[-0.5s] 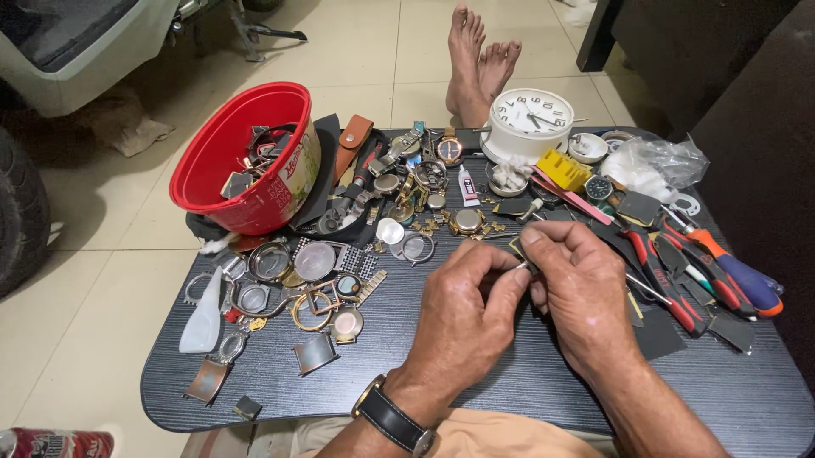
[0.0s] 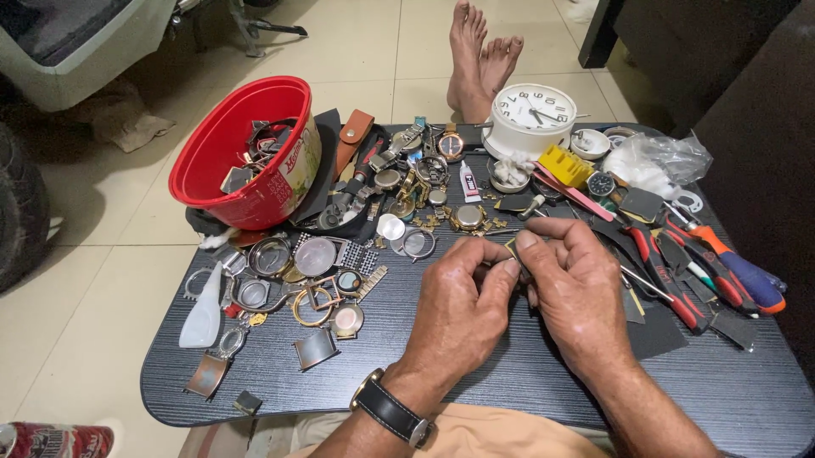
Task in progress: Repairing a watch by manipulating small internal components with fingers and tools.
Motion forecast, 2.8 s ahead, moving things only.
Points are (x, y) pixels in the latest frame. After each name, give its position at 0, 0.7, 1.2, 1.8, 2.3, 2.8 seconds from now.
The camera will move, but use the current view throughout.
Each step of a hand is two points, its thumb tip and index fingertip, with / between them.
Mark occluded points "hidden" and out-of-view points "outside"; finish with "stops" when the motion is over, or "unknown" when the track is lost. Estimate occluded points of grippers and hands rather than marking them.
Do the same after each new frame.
right hand: (526, 243)/(523, 232) (525, 240)/(519, 232) (540, 233)/(536, 226) (525, 246)/(519, 234) stops

